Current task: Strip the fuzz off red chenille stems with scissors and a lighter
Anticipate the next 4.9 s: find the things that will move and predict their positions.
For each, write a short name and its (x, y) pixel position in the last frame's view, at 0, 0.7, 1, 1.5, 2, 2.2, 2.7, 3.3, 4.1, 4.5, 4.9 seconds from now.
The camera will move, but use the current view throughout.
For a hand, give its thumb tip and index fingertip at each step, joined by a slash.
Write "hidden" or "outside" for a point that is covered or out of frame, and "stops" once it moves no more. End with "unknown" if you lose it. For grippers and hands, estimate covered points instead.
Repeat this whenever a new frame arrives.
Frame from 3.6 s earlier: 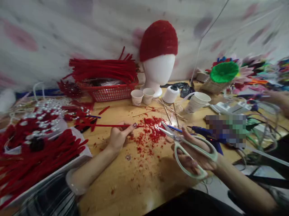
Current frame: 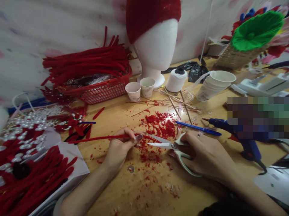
red chenille stem: (111, 137) (112, 137) (115, 136) (118, 135) (119, 135) (119, 135) (123, 134) (118, 138) stops
left hand: (144, 138)/(133, 139) (142, 136)/(133, 139) (143, 135)/(132, 138) (142, 136)/(132, 138) (142, 135)/(131, 137) (142, 135)/(131, 137) (144, 136)/(138, 134) (144, 140)/(141, 137) (144, 142)/(142, 144) stops
right hand: (177, 149)/(184, 146) (177, 151)/(186, 148) (179, 150)/(188, 148) (179, 151)/(188, 149) (184, 148)/(188, 149) (186, 148)/(189, 151) (182, 152)/(188, 148) (179, 153)/(187, 150) (181, 153)/(187, 148) (175, 152)/(186, 149) (175, 153)/(188, 150)

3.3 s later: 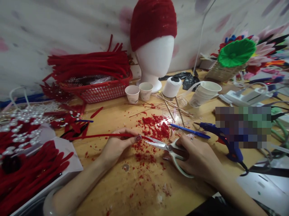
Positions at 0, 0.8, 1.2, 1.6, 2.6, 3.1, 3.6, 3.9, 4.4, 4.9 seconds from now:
scissors with pale green handles: (169, 148) (171, 147) (169, 147) (169, 147) (171, 148) (176, 148) (171, 148) (170, 148) (170, 149) (172, 147)
red chenille stem: (116, 135) (116, 136) (115, 136) (115, 135) (117, 127) (119, 131) (120, 131) (120, 133) (123, 133) (125, 133)
left hand: (141, 138)/(138, 136) (140, 140)/(138, 141) (141, 140)/(138, 141) (141, 140)/(138, 140) (137, 131)/(134, 131) (140, 133)/(135, 136) (140, 135)/(135, 137) (141, 137)/(136, 137) (140, 135)/(135, 137) (140, 134)/(134, 136)
right hand: (172, 152)/(179, 150) (174, 152)/(179, 148) (169, 151)/(178, 149) (169, 151)/(180, 150) (175, 148)/(182, 151) (180, 149)/(184, 147) (172, 151)/(179, 148) (173, 153)/(178, 149) (176, 152)/(181, 151) (176, 149)/(185, 151)

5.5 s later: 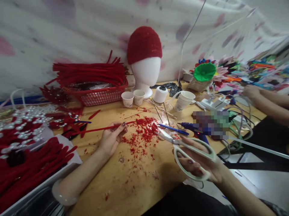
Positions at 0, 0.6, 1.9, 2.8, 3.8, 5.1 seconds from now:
scissors with pale green handles: (175, 141) (172, 147) (154, 141) (153, 143) (154, 143) (156, 144)
red chenille stem: (110, 127) (109, 127) (117, 123) (119, 122) (122, 123) (122, 123)
right hand: (178, 137)/(178, 153) (176, 145)/(178, 160) (157, 147)/(159, 141) (157, 148)/(160, 145) (158, 148)/(162, 145) (159, 149)/(165, 147)

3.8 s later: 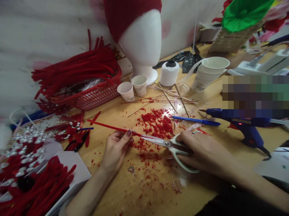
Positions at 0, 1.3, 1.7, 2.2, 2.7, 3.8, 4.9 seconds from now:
scissors with pale green handles: (168, 144) (171, 146) (171, 146) (177, 143) (178, 141) (169, 144) (168, 145)
red chenille stem: (120, 130) (120, 130) (120, 130) (116, 129) (116, 127) (116, 134) (115, 135)
left hand: (132, 132)/(129, 130) (132, 131)/(129, 131) (132, 132)/(129, 131) (132, 131)/(129, 132) (130, 130)/(128, 131) (133, 132)/(129, 138) (134, 133)/(129, 140)
right hand: (174, 151)/(179, 146) (176, 153)/(185, 150) (177, 153)/(183, 149) (182, 151)/(189, 147) (185, 148)/(190, 145) (175, 149)/(181, 147) (174, 150)/(181, 148)

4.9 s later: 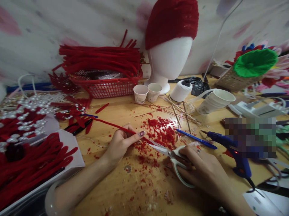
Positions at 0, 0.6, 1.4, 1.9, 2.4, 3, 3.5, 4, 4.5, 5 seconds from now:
scissors with pale green handles: (171, 154) (178, 152) (188, 146) (211, 137) (182, 145) (183, 154) (175, 154) stops
red chenille stem: (125, 130) (125, 129) (113, 127) (116, 125) (113, 122) (127, 124) (128, 126) (130, 128) stops
left hand: (144, 132)/(136, 138) (144, 133)/(136, 136) (133, 123)/(124, 124) (132, 122)/(127, 123) (128, 119)/(123, 124) (141, 131)/(135, 126) (145, 134)/(138, 129) (145, 134)/(138, 129) (147, 136)/(139, 133) (144, 134)/(137, 131)
right hand: (177, 159)/(183, 160) (182, 159)/(188, 161) (201, 140)/(190, 170) (229, 135)/(224, 164) (203, 141)/(195, 163) (186, 166)/(194, 161) (179, 162)/(185, 160) (178, 163)/(184, 161) (176, 162)/(181, 159) (179, 162)/(184, 161)

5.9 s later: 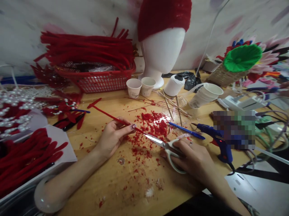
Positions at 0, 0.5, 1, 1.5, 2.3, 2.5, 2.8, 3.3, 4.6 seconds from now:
left hand: (136, 127)/(130, 124) (138, 128)/(133, 126) (139, 128)/(132, 125) (139, 128)/(132, 125) (140, 130)/(132, 127) (141, 132)/(133, 128) (140, 131)/(133, 128) (138, 126)/(132, 125) (138, 125)/(131, 125)

